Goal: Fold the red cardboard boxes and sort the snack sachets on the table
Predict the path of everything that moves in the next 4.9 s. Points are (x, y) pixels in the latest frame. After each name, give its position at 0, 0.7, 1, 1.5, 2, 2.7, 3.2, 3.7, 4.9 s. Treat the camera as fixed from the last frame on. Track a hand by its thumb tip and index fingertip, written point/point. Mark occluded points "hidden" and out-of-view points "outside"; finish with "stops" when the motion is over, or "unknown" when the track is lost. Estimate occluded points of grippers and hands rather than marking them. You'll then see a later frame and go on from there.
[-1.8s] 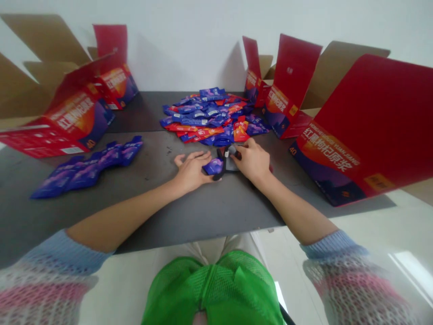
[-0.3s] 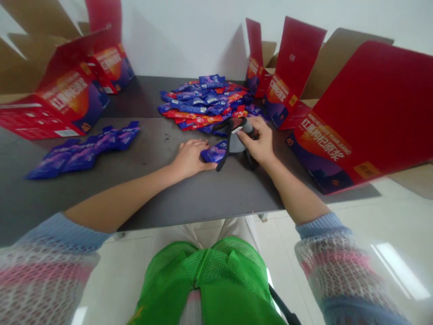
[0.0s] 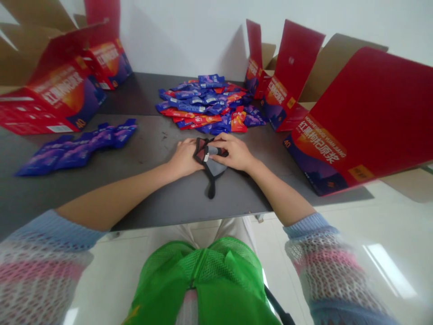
grey and red cloth with black trim: (212, 162) (223, 156) (222, 159) (217, 161) (235, 143) (216, 158) (233, 144) (214, 156) (204, 167)
left hand: (211, 163)/(208, 149) (216, 171)/(215, 148) (217, 169)/(212, 148) (211, 164)/(206, 152) (215, 167)/(205, 150) (214, 168)/(204, 153) (214, 168)/(205, 150) (215, 168)/(206, 152) (200, 146)/(204, 145)
right hand: (210, 158)/(206, 148) (224, 152)/(221, 142) (223, 151)/(220, 141) (214, 159)/(210, 146) (236, 138)/(236, 126) (217, 153)/(214, 144) (238, 137)/(235, 129) (220, 152)/(213, 147) (209, 164)/(200, 158)

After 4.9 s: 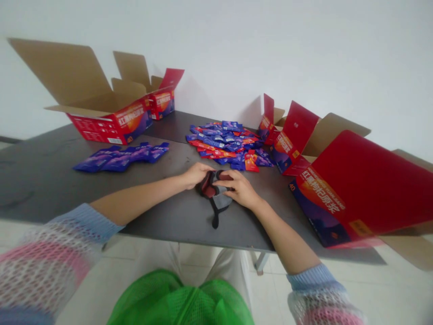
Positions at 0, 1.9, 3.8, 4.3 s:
grey and red cloth with black trim: (216, 193) (236, 184) (237, 183) (242, 177)
purple snack sachet: hidden hidden (202, 138) (199, 177)
left hand: (215, 175)/(219, 174) (169, 149)/(168, 148) (207, 146)/(200, 144) (208, 165)/(206, 163)
right hand: (221, 192)/(214, 185) (241, 182)/(237, 173) (240, 182)/(237, 173) (246, 172)/(245, 163)

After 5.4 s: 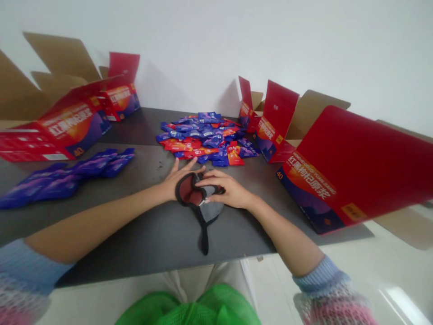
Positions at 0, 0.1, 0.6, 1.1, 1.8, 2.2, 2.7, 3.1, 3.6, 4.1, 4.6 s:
grey and red cloth with black trim: (202, 200) (205, 204) (221, 181) (205, 207) (222, 182) (209, 200) (224, 191) (213, 197) (216, 190) (207, 196) (224, 181)
purple snack sachet: (208, 175) (210, 175) (208, 195) (207, 193) (206, 190) (204, 190) (203, 189) (209, 176) (198, 189) (198, 199) (207, 191)
left hand: (199, 198)/(208, 178) (201, 198)/(209, 177) (210, 210)/(211, 179) (199, 200)/(208, 180) (209, 207)/(208, 177) (204, 206)/(204, 176) (204, 205)/(208, 174) (202, 204)/(209, 172) (204, 205)/(207, 176) (192, 203)/(208, 182) (204, 204)/(205, 180)
right hand: (204, 205)/(195, 187) (207, 209)/(196, 192) (225, 181)/(219, 172) (206, 212)/(197, 198) (233, 175)/(221, 170) (209, 207)/(200, 190) (225, 183)/(218, 175) (215, 193)/(206, 185) (218, 185)/(210, 175) (217, 190)/(202, 186) (231, 173)/(220, 167)

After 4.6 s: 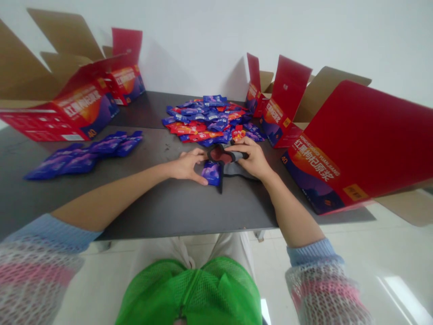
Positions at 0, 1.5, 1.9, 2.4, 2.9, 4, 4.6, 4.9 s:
grey and red cloth with black trim: (228, 162) (219, 177) (239, 161) (221, 176) (238, 159) (233, 159) (216, 177) (227, 163)
purple snack sachet: (212, 172) (214, 159) (214, 169) (214, 163) (214, 170) stops
right hand: (235, 156)/(225, 149) (220, 172)/(213, 166) (241, 152)/(237, 147) (225, 170)/(215, 167) (244, 151)/(239, 143) (244, 155)/(232, 145) (223, 168)/(209, 164) (234, 158)/(223, 149)

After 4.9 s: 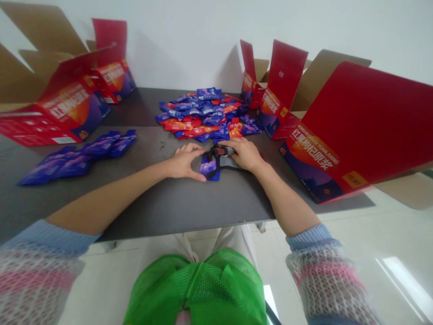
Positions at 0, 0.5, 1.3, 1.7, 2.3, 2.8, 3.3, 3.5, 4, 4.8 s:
grey and red cloth with black trim: (224, 157) (219, 161) (228, 155) (212, 171) (234, 151) (237, 148) (220, 170) (230, 163) (228, 153) (232, 155)
right hand: (231, 152)/(219, 143) (223, 154)/(219, 149) (233, 145)/(225, 148) (217, 165)/(207, 171) (238, 141)/(228, 143) (244, 139)/(236, 120) (224, 161)/(214, 163) (231, 155)/(224, 158) (234, 144)/(223, 141) (237, 146)/(226, 147)

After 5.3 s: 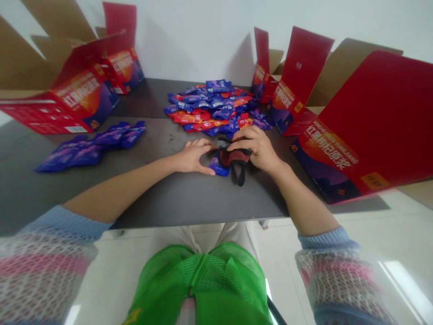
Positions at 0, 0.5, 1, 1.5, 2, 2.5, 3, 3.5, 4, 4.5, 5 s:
grey and red cloth with black trim: (233, 157) (237, 154) (228, 158) (226, 158) (242, 146) (232, 159) (240, 140) (224, 164) (233, 151) (258, 130) (221, 153)
purple snack sachet: (218, 166) (221, 162) (219, 167) (219, 165) (221, 162) (219, 166) (222, 160) (223, 166) (221, 161) (225, 157) (208, 157)
left hand: (215, 175)/(219, 151) (215, 175)/(220, 149) (214, 175)/(217, 152) (215, 174)/(218, 149) (215, 175)/(220, 150) (215, 174)/(219, 150) (214, 172)/(219, 149) (213, 173)/(218, 150) (214, 173)/(217, 148) (228, 178)/(225, 158) (209, 147)/(211, 149)
right hand: (236, 147)/(227, 150) (238, 146)/(230, 151) (230, 151)/(221, 151) (226, 150)/(220, 155) (242, 140)/(236, 139) (233, 152)/(222, 151) (248, 134)/(238, 126) (231, 165)/(216, 153) (240, 148)/(232, 144) (266, 124)/(264, 116) (229, 149)/(220, 138)

